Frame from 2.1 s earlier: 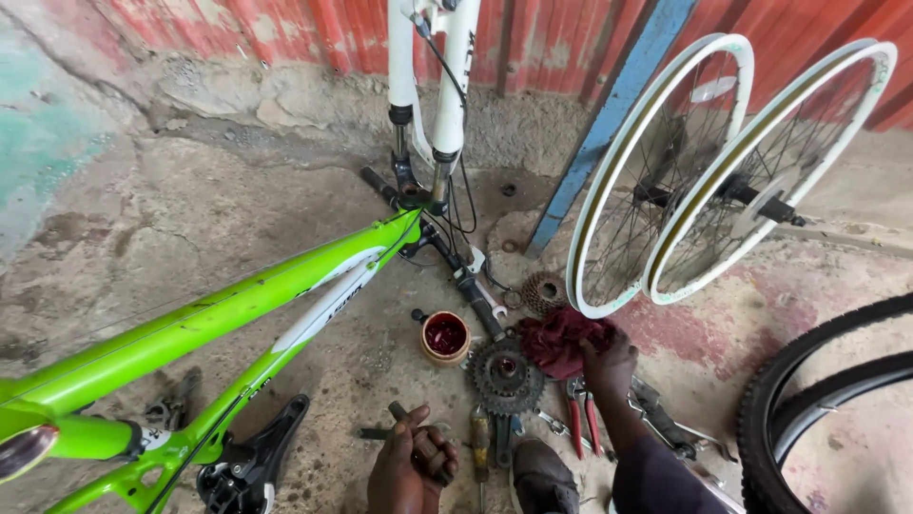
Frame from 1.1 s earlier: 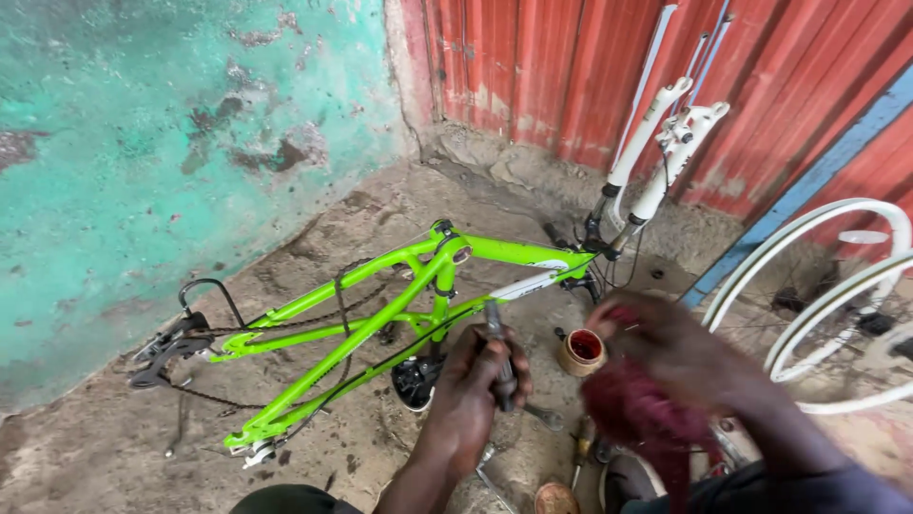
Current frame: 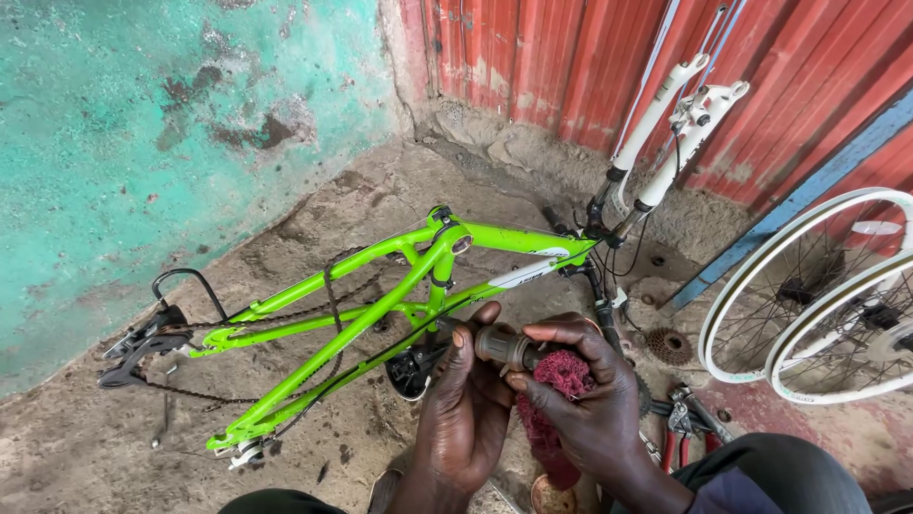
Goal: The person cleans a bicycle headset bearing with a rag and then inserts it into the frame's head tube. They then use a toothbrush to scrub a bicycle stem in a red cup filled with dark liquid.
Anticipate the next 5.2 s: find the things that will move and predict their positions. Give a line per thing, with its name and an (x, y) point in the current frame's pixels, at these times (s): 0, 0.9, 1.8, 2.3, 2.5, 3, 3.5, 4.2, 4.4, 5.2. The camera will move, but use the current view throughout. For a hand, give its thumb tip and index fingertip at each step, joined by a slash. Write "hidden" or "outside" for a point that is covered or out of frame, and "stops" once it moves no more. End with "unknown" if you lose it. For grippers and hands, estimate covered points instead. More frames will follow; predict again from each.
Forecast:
metal axle spindle: (502, 347) (508, 345) (494, 335) (500, 332) (501, 334) (498, 332) (491, 329) (490, 334) (504, 322) (493, 323)
brown metal bearing sleeve: (502, 347) (522, 349) (496, 335) (502, 332) (505, 335) (502, 333) (497, 331) (504, 343) (510, 327) (508, 339)
maroon rag: (553, 403) (555, 411) (552, 416) (549, 420) (546, 427) (544, 428) (553, 428) (537, 457) (544, 466) (536, 431)
left hand: (460, 337)/(499, 310) (492, 352)/(511, 298) (479, 344)/(491, 295) (492, 354)/(493, 294) (501, 352)/(499, 324) (493, 351)/(485, 321) (485, 352)/(478, 289) (518, 359)/(507, 339) (486, 341)/(514, 313) (492, 351)/(514, 301)
right hand: (511, 390)/(526, 336) (527, 386)/(539, 343) (535, 376)/(545, 350) (547, 362)/(551, 344) (551, 361)/(551, 348) (549, 358)/(548, 347) (549, 352)/(534, 371) (559, 343)/(533, 402) (557, 338)/(548, 403) (534, 373)/(516, 395)

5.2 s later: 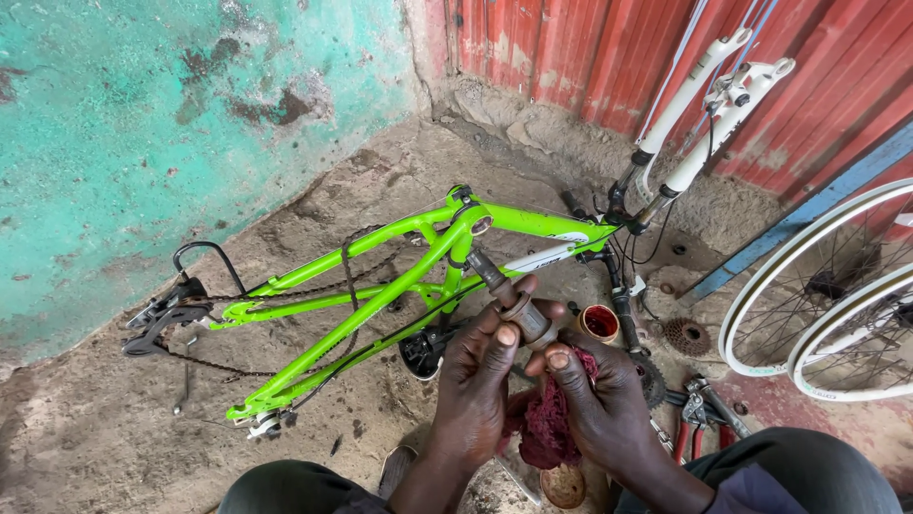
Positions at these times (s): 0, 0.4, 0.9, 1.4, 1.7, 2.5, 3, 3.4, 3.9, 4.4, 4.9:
metal axle spindle: (514, 303) (516, 311) (517, 311) (513, 316) (512, 317) (537, 320) (509, 310) (499, 317) (347, 279) (454, 304) (468, 303)
brown metal bearing sleeve: (528, 320) (522, 316) (524, 316) (524, 321) (520, 324) (537, 336) (526, 324) (530, 334) (564, 318) (553, 316) (555, 312)
maroon rag: (553, 414) (558, 419) (560, 417) (557, 419) (558, 420) (580, 404) (580, 413) (558, 415) (581, 411) (572, 403) (573, 390)
left hand: (512, 331)/(536, 281) (508, 333)/(522, 286) (512, 334)/(511, 278) (512, 333)/(521, 282) (487, 323)/(518, 296) (545, 353)/(544, 341) (527, 333)/(528, 334) (490, 318)/(505, 334) (325, 280)/(358, 269) (434, 296)/(464, 322) (441, 297)/(473, 304)
right hand: (553, 355)/(534, 377) (544, 360)/(545, 354) (549, 359)/(550, 350) (549, 359)/(552, 348) (538, 368)/(538, 362) (574, 341)/(571, 297) (546, 351)/(549, 310) (538, 360)/(539, 329) (576, 340)/(575, 314) (564, 346)/(568, 297) (562, 343)/(567, 301)

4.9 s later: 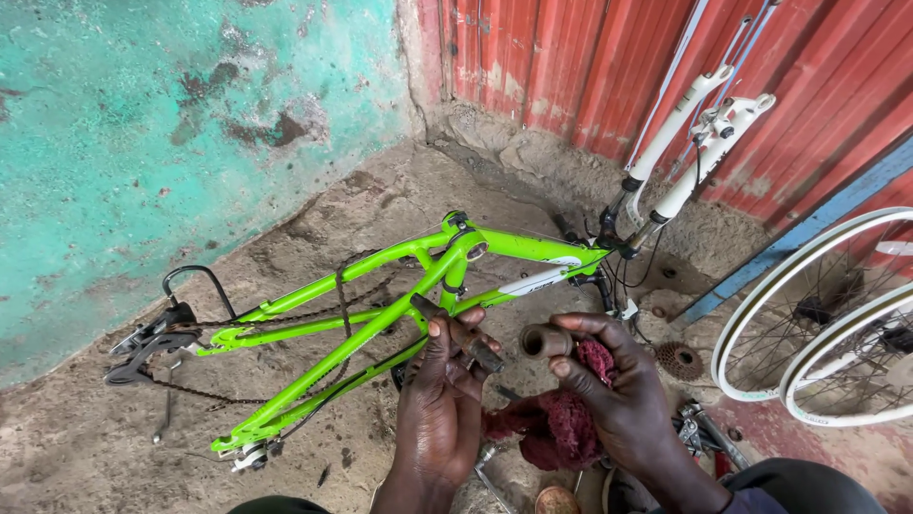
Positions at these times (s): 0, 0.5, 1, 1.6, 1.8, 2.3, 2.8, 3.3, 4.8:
metal axle spindle: (458, 333) (470, 341) (478, 340) (461, 328) (463, 329) (473, 354) (464, 358) (482, 362) (424, 326)
brown metal bearing sleeve: (545, 341) (560, 348) (544, 340) (575, 312) (570, 316) (594, 310) hidden hidden hidden
maroon rag: (564, 421) (560, 443) (564, 428) (571, 426) (566, 426) (553, 389) (537, 349) (543, 397) (503, 386)
left hand: (431, 326)/(463, 334) (450, 328)/(494, 332) (461, 339)/(501, 311) (458, 347)/(465, 307) (461, 349)/(470, 306) (508, 335)/(514, 322) (493, 334)/(504, 326) (526, 359)/(530, 342) (464, 322)/(469, 333)
right hand: (552, 373)/(557, 330) (563, 368)/(554, 318) (554, 369)/(550, 329) (589, 347)/(585, 309) (584, 350)/(582, 312) (588, 353)/(587, 318) (610, 317)/(616, 326) (588, 314)/(566, 325) (520, 376)/(510, 360)

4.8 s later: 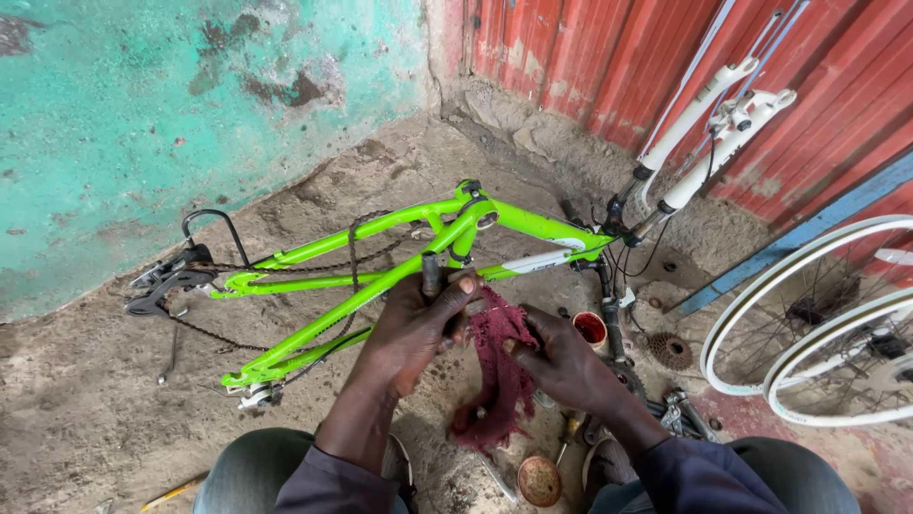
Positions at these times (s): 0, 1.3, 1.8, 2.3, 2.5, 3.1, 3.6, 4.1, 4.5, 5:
metal axle spindle: (431, 283) outside outside (151, 502) outside outside outside outside outside outside
maroon rag: (496, 364) (457, 289) stops
yellow toothbrush: hidden (30, 491) (30, 491) (99, 501) (132, 481) outside outside outside outside outside
left hand: (468, 281)/(471, 294) outside outside (172, 496)/(177, 484) (190, 491)/(187, 489) outside outside outside outside outside
right hand: (515, 341)/(507, 327) outside/(185, 504) (239, 507)/(250, 492) (233, 484)/(243, 483) (272, 481)/(281, 475) outside outside (289, 497)/(306, 505) outside outside

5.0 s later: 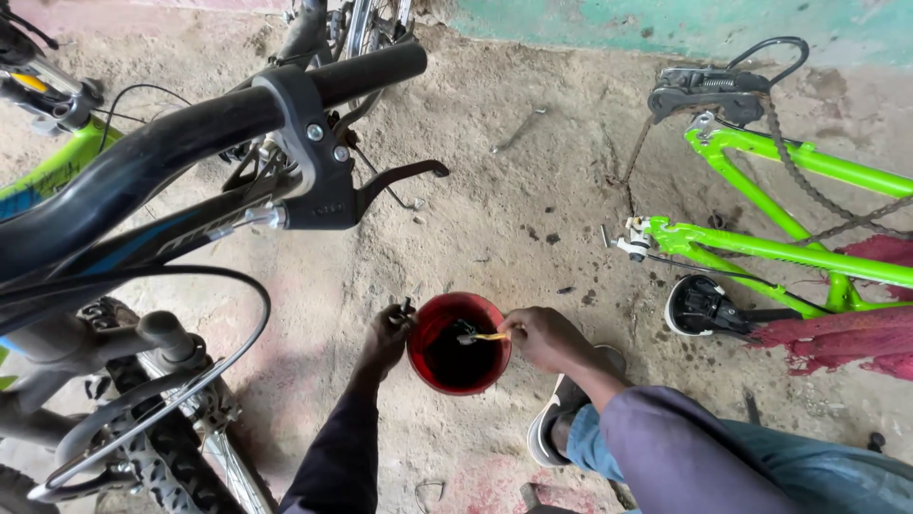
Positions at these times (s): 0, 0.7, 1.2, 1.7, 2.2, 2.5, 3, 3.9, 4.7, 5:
metal axle spindle: (404, 313) (428, 334) (447, 332) (449, 329) (446, 330) (441, 320) (432, 319) (445, 332) (427, 328) (433, 329)
brown metal bearing sleeve: hidden (407, 352) (420, 350) (431, 345) (434, 352) (420, 342) (403, 344) (416, 353) (403, 352) (406, 356)
yellow toothbrush: (488, 337) (480, 327) (490, 329) (495, 320) (488, 337) (489, 313) (502, 301) (475, 326) (459, 326) (477, 313)
red plastic cup: (459, 343) (451, 365) stops
left hand: (420, 322)/(417, 316) (430, 338)/(431, 342) (453, 344)/(444, 337) (451, 345)/(441, 336) (440, 347)/(444, 340) (440, 340)/(435, 333) (431, 334)/(434, 327) (442, 333)/(446, 333) (427, 331)/(428, 336) (428, 337)/(435, 340)
right hand: (512, 335)/(504, 336) (524, 323)/(511, 318) (521, 321)/(520, 327) (526, 318)/(523, 324) (518, 322)/(515, 331) (520, 319)/(517, 326) (526, 301)/(530, 310) (504, 310)/(506, 319) (492, 318)/(499, 328) (501, 309)/(510, 323)

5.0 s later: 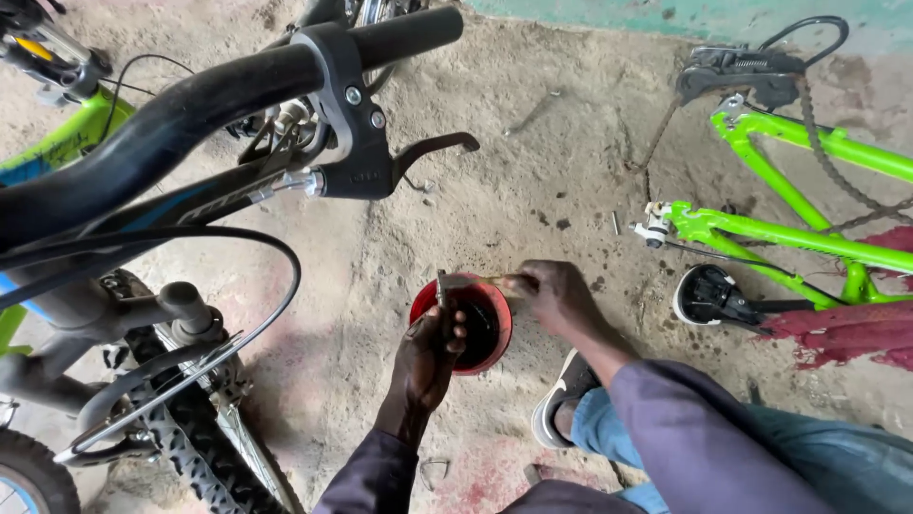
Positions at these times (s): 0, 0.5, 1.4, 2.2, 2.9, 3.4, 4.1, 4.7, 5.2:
metal axle spindle: (444, 303) (448, 306) (440, 306) (450, 308) (453, 307) (446, 300) (430, 294) (460, 294) (464, 289)
brown metal bearing sleeve: (417, 328) (422, 332) (417, 330) (425, 330) hidden hidden (411, 318) (442, 321) (435, 317)
yellow toothbrush: (492, 281) (495, 271) (485, 274) (486, 278) (522, 296) (541, 270) (529, 267) (497, 300) (497, 289)
left hand: (439, 310)/(445, 313) (441, 313)/(454, 316) (442, 313)/(449, 320) (449, 312)/(453, 319) (441, 306)/(455, 306) (439, 306)/(446, 308) (442, 306)/(423, 305) (466, 314)/(445, 303) (465, 319)/(456, 307)
right hand: (510, 284)/(519, 298) (521, 278)/(526, 295) (517, 283)/(520, 292) (517, 284)/(520, 303) (543, 287)/(548, 308) (566, 281)/(574, 293) (548, 273)/(562, 284) (524, 291)/(535, 303) (523, 292)/(534, 309)

